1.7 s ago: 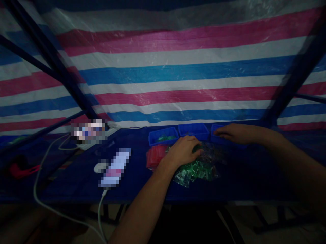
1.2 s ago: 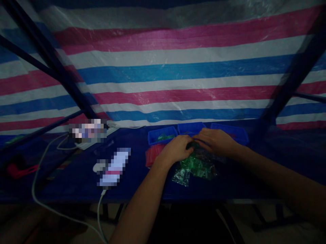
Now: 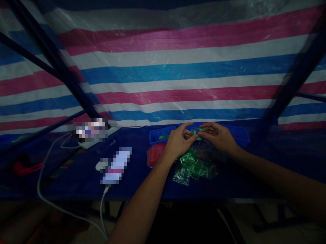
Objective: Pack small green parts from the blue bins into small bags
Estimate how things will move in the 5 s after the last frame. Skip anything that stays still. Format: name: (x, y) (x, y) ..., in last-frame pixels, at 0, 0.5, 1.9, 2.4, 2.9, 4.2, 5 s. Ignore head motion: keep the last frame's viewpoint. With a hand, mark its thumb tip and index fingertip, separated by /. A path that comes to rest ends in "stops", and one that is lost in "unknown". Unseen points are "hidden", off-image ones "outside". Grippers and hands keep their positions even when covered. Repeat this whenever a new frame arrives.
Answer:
small green plastic bag: (195, 132) (198, 131) (199, 130) (200, 132) (197, 129) (165, 133) (167, 135)
left hand: (197, 137)/(195, 124) (199, 137)/(198, 125) (197, 133)/(199, 129) (202, 140)/(203, 131) (195, 131)/(195, 122) (170, 130)/(168, 133) (168, 150)/(162, 143)
right hand: (200, 134)/(200, 128) (201, 134)/(200, 126) (205, 127)/(203, 128) (203, 130)/(203, 124) (202, 129)/(203, 134) (199, 134)/(198, 141) (197, 140)/(197, 146)

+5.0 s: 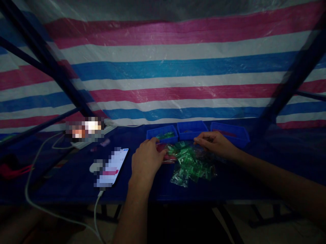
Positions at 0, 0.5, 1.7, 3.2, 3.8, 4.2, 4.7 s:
small pink plastic bag: hidden (162, 150) (198, 125) (207, 123) (201, 128) stops
left hand: (166, 150)/(160, 143) (161, 150)/(156, 143) (184, 116)/(184, 107) (202, 136)/(202, 130) (192, 132)/(194, 128) (190, 132)/(190, 124) (191, 134)/(193, 127)
right hand: (196, 140)/(196, 146) (195, 143)/(196, 149) (199, 138)/(197, 123) (206, 127)/(201, 131) (200, 132)/(200, 129) (200, 131)/(203, 129) (203, 129)/(199, 129)

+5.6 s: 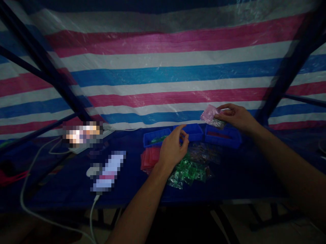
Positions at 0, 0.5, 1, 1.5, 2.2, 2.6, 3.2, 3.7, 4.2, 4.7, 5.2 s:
small pink plastic bag: (212, 116) (220, 131) (222, 134) stops
small dark translucent bag: hidden hidden hidden hidden (194, 145) (192, 140) (192, 138) (192, 138) (193, 140) (195, 142) (193, 139)
left hand: (188, 137)/(188, 126) (188, 139)/(189, 128) (190, 142)/(192, 139) (189, 144)/(193, 142) (189, 145)/(195, 138) (191, 141)/(193, 130) (190, 139)/(191, 129) (191, 139)/(189, 129) (193, 141)/(192, 129) (196, 145)/(196, 131) (191, 143)/(193, 131)
right hand: (216, 117)/(217, 109) (220, 132)/(219, 126) (215, 125)/(217, 126) (198, 158)/(191, 151) (198, 145)/(194, 145) (195, 142)/(193, 137) (195, 140)/(195, 133) (194, 141)/(194, 134) (195, 144)/(194, 135) (196, 148)/(194, 138) (195, 142)/(195, 134)

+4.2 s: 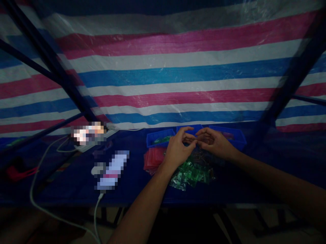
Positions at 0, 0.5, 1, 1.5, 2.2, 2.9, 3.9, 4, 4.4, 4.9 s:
left hand: (197, 142)/(195, 129) (200, 146)/(200, 131) (195, 144)/(197, 132) (196, 143)/(197, 131) (195, 140)/(195, 131) (187, 134)/(188, 127) (195, 139)/(194, 131) (195, 140)/(193, 131) (195, 136)/(194, 131) (193, 138)/(188, 129)
right hand: (198, 145)/(198, 136) (200, 149)/(198, 139) (199, 143)/(198, 135) (199, 141)/(198, 138) (199, 139)/(198, 137) (200, 135)/(198, 129) (201, 137)/(202, 129) (200, 138)/(201, 127) (200, 138)/(201, 133) (200, 139)/(199, 128)

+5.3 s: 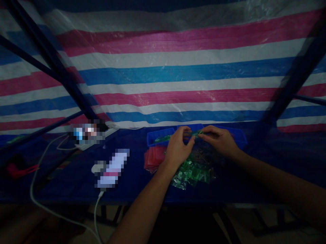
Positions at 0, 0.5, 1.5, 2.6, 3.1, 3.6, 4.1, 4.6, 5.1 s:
small green plastic bag: (197, 134) (192, 135) (167, 132) (160, 139) stops
small green plastic bag: hidden hidden hidden hidden (192, 144) (197, 132) (197, 131) (198, 134) (201, 132)
pile of green plastic bags: (192, 171) (192, 171) (192, 171) (192, 161) (198, 163) stops
left hand: (195, 137)/(193, 130) (194, 136)/(195, 132) (169, 134)/(171, 130) (183, 136)/(187, 134) (189, 135)/(190, 127) (195, 137)/(190, 123) (195, 136)/(191, 129) (198, 140)/(193, 132) (197, 137)/(191, 127)
right hand: (201, 137)/(200, 134) (199, 144)/(197, 139) (197, 148)/(193, 146) (191, 166)/(182, 159) (194, 147)/(191, 141) (199, 138)/(202, 131) (199, 137)/(200, 133) (198, 140)/(198, 136) (200, 137)/(201, 133)

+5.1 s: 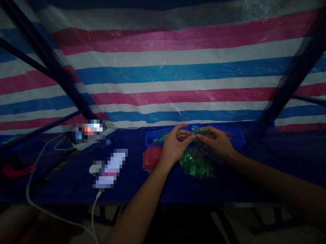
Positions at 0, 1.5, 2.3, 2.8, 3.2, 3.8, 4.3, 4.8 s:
small green plastic bag: (199, 131) (194, 134) hidden hidden (160, 138) stops
left hand: (195, 137)/(190, 127) (197, 141)/(197, 132) (175, 132)/(179, 130) (167, 136)/(169, 134) (196, 141)/(197, 131) (194, 137)/(191, 128) (195, 136)/(192, 127) (198, 142)/(199, 135)
right hand: (198, 137)/(200, 133) (199, 134)/(197, 133) (196, 142)/(191, 138) (196, 150)/(192, 149) (198, 137)/(197, 131) (197, 140)/(196, 132) (196, 141)/(196, 141) (197, 137)/(198, 137)

